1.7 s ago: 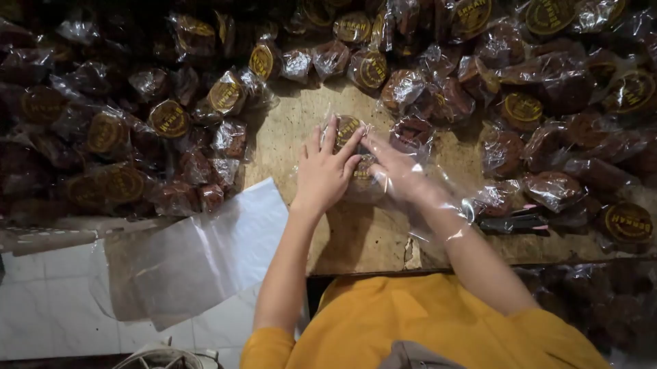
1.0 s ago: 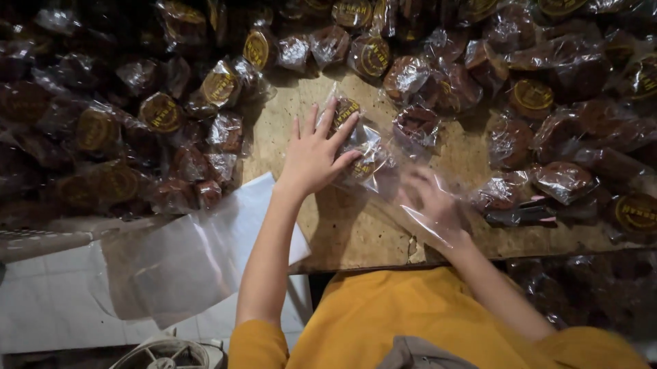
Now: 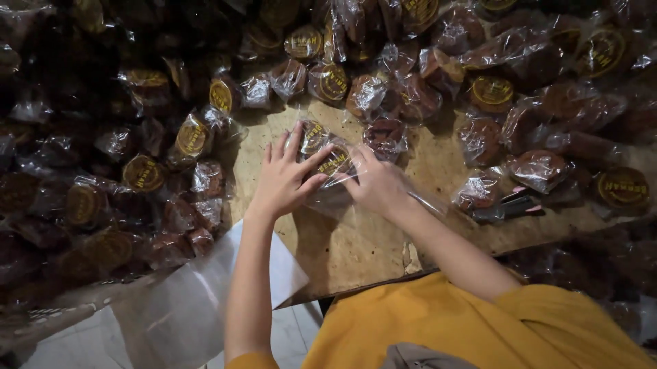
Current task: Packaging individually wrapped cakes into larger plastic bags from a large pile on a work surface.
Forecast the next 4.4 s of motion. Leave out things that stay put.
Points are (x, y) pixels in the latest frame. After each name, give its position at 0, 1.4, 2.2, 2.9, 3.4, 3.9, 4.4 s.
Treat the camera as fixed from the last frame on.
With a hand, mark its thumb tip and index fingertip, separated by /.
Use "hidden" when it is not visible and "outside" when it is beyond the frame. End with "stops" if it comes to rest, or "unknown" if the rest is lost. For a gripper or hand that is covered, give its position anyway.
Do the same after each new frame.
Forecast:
clear plastic bag: (344, 169) (361, 172) (348, 176) (348, 178) (352, 177) (353, 176) (334, 169)
wrapped brown cake with yellow label: (334, 164) (339, 166) (339, 166) (339, 166) (344, 173) (340, 172) (315, 170)
wrapped brown cake with yellow label: (621, 190) outside (463, 172) (385, 205) (392, 188) (383, 164) (358, 152)
left hand: (329, 178)/(333, 147) (404, 247)/(410, 223) (406, 220)/(411, 216) (442, 256)/(450, 249) (423, 243)/(385, 186) (420, 234)/(384, 171) (384, 225)/(362, 167)
right hand: (341, 179)/(350, 148) (656, 189)/outside (450, 196)/(438, 182) (381, 205)/(397, 172) (399, 243)/(402, 227) (392, 203)/(401, 189) (469, 209)/(466, 205)

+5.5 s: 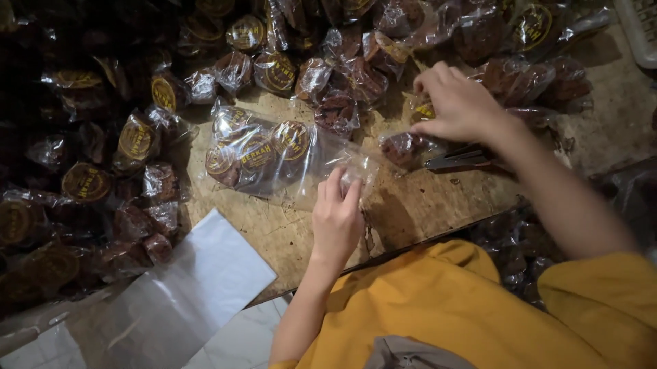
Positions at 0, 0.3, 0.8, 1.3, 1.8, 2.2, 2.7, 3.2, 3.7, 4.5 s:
clear plastic bag: (287, 159) (281, 156) (272, 157) (289, 160) (284, 169) (287, 166) (279, 163) (273, 153) (271, 167) (313, 181)
wrapped brown cake with yellow label: (255, 154) (250, 157) (241, 161) (256, 159) (252, 165) (258, 166) (258, 160) (255, 155) (246, 172) hidden
wrapped brown cake with yellow label: (292, 139) (288, 141) (283, 141) (298, 140) (299, 151) (303, 154) (303, 149) (300, 144) (286, 143) hidden
wrapped brown cake with yellow label: (429, 105) (397, 184) (378, 171) (344, 177) (318, 194) (315, 195) (286, 184) (279, 178) (286, 184) hidden
left hand: (347, 192)/(355, 178) (339, 189)/(347, 170) (344, 204)/(347, 174) (351, 213)/(340, 213) (349, 223)/(304, 184) (360, 231)/(308, 184) (356, 225)/(297, 180) (354, 211)/(297, 177) (367, 226)/(319, 183) (320, 211)/(289, 171)
right hand: (415, 126)/(420, 87) (392, 200)/(377, 192) (377, 154)/(367, 151) (356, 175)/(371, 171) (357, 211)/(358, 207) (353, 198)/(340, 189) (344, 209)/(337, 197) (331, 171)/(332, 164) (326, 162)/(342, 154) (373, 226)/(371, 138)

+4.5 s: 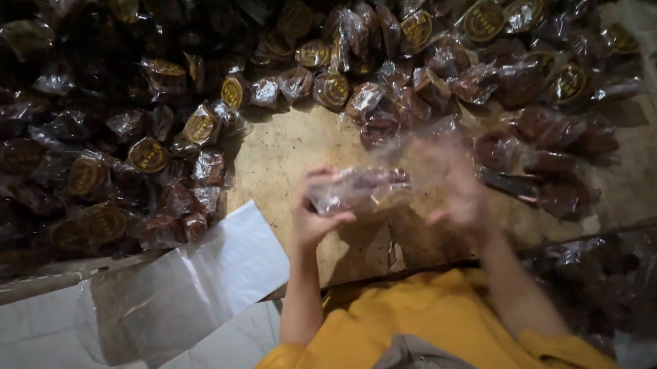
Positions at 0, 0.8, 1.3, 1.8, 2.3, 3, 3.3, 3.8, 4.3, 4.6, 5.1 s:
clear plastic bag: (359, 190) (393, 198) (380, 179) (398, 191) (405, 189) (400, 192) (405, 186) (419, 183) (407, 165) (402, 165) (402, 162)
black and pink stapler: (508, 184) (508, 184) (508, 184) (508, 184) (508, 184) (508, 184) (508, 184) (513, 180) (487, 191) (451, 184) (430, 194)
left hand: (362, 218)/(339, 178) (385, 202)/(386, 197) (368, 179)/(331, 144) (407, 222)/(406, 186) (419, 207)/(411, 171) (387, 176)/(383, 149) (414, 210)/(397, 187) (416, 194)/(401, 193) (411, 185)/(402, 186) (413, 188)/(411, 186) (403, 209)/(365, 164)
right hand: (415, 234)/(425, 154) (417, 154)/(410, 138) (390, 172)/(392, 171) (415, 212)/(405, 180) (425, 180)/(421, 176) (420, 173)/(422, 164) (410, 188)/(414, 184) (496, 186)/(505, 170) (514, 218)/(474, 173) (468, 212)/(439, 179) (455, 213)/(420, 186)

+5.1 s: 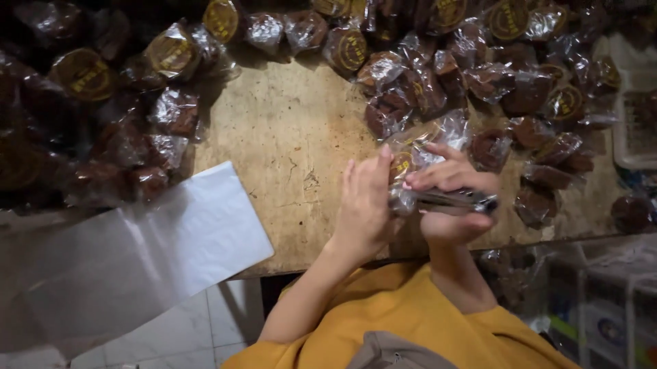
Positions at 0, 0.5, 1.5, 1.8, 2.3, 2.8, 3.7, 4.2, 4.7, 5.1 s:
clear plastic bag: (421, 154) (412, 162) outside hidden hidden hidden hidden hidden hidden hidden
clear plastic bag: hidden hidden hidden (175, 229) (163, 227) (198, 213) (270, 186) (315, 206) (343, 163) (318, 152)
black and pink stapler: (452, 200) (479, 179) (534, 185) stops
wrapped brown cake with yellow label: hidden hidden hidden hidden (626, 103) (529, 146) (480, 201) (408, 263) (378, 191) (347, 179)
left hand: (399, 203)/(384, 149) (400, 197)/(372, 145) (269, 229)/(221, 207) (240, 237)/(215, 240) (181, 218)/(182, 229) unknown
right hand: (493, 234)/(445, 190) (540, 184)/(469, 169) (543, 335)/(537, 324) (620, 198)/(628, 189) (600, 106)/(630, 95) (479, 157)/(533, 138) (440, 215)/(440, 186) (407, 238)/(364, 236) (374, 203)/(386, 179) (354, 203)/(355, 169)

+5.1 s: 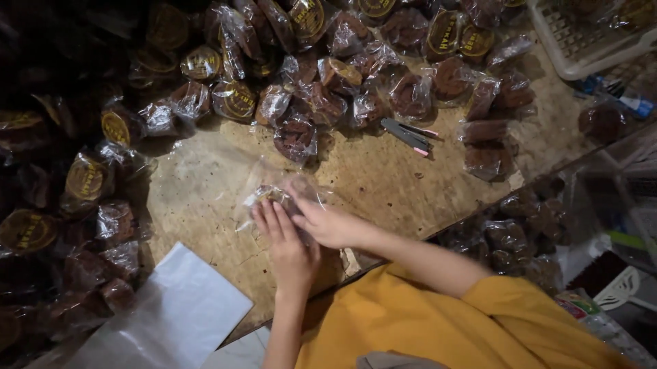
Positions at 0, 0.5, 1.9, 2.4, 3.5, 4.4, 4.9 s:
clear plastic bag: (246, 190) (236, 199) (245, 171) (234, 170) (220, 188) (235, 189) (229, 184)
wrapped brown cake with yellow label: (271, 203) (266, 194) (239, 175) (239, 175) (239, 175) (212, 192) (198, 185)
wrapped brown cake with yellow label: (475, 43) (475, 43) (491, 42) (435, 82) (287, 173) (246, 168) (223, 162)
left hand: (310, 232)/(280, 204) (287, 215)/(270, 194) (288, 203)/(306, 185) (297, 206)/(302, 191) (310, 208)/(311, 177) (284, 185)/(268, 152) (238, 179)/(229, 151)
right hand: (297, 217)/(290, 187) (274, 209)/(275, 184) (500, 38)/(506, 16) (439, 94)/(447, 60) (293, 196)/(303, 163) (303, 193)/(298, 179) (272, 179)/(270, 174)

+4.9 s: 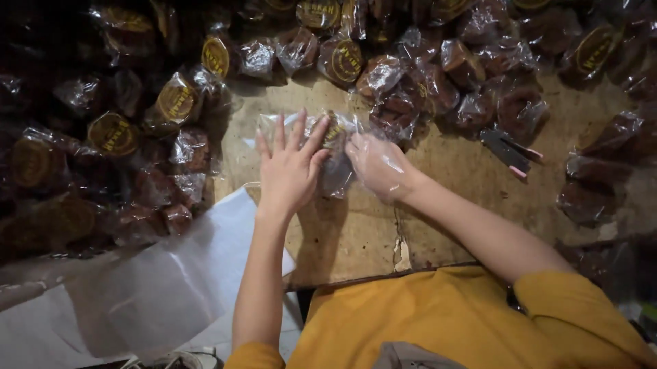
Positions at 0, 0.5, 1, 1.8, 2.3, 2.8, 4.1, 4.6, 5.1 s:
clear plastic bag: (313, 154) (303, 148) (308, 150) (302, 161) (309, 177) (319, 177) (332, 162) (325, 160) (328, 155)
wrapped brown cake with yellow label: (293, 149) hidden hidden (284, 183) (284, 183) (284, 183) (290, 167) (279, 162) (289, 146)
wrapped brown cake with yellow label: (323, 133) (305, 134) (307, 140) (310, 151) (310, 151) (310, 151) (307, 130) (308, 128) (310, 115)
wrapped brown cake with yellow label: (341, 62) (341, 62) (343, 56) (373, 117) (439, 213) (381, 183) (342, 161) (332, 163) (331, 153)
left hand: (328, 154)/(328, 122) (326, 158)/(325, 125) (373, 160)/(345, 125) (373, 208)/(376, 205) (369, 217)/(390, 189) (394, 232)/(413, 210) (367, 186)/(355, 146) (330, 185)/(319, 131) (305, 164)/(278, 124)
right hand: (353, 162)/(353, 156) (344, 140)/(341, 141) (352, 55)/(336, 28) (364, 135)/(366, 125) (440, 215)/(410, 203) (419, 198)/(404, 197) (360, 186)/(365, 172) (331, 196)/(349, 157) (339, 171)/(342, 141)

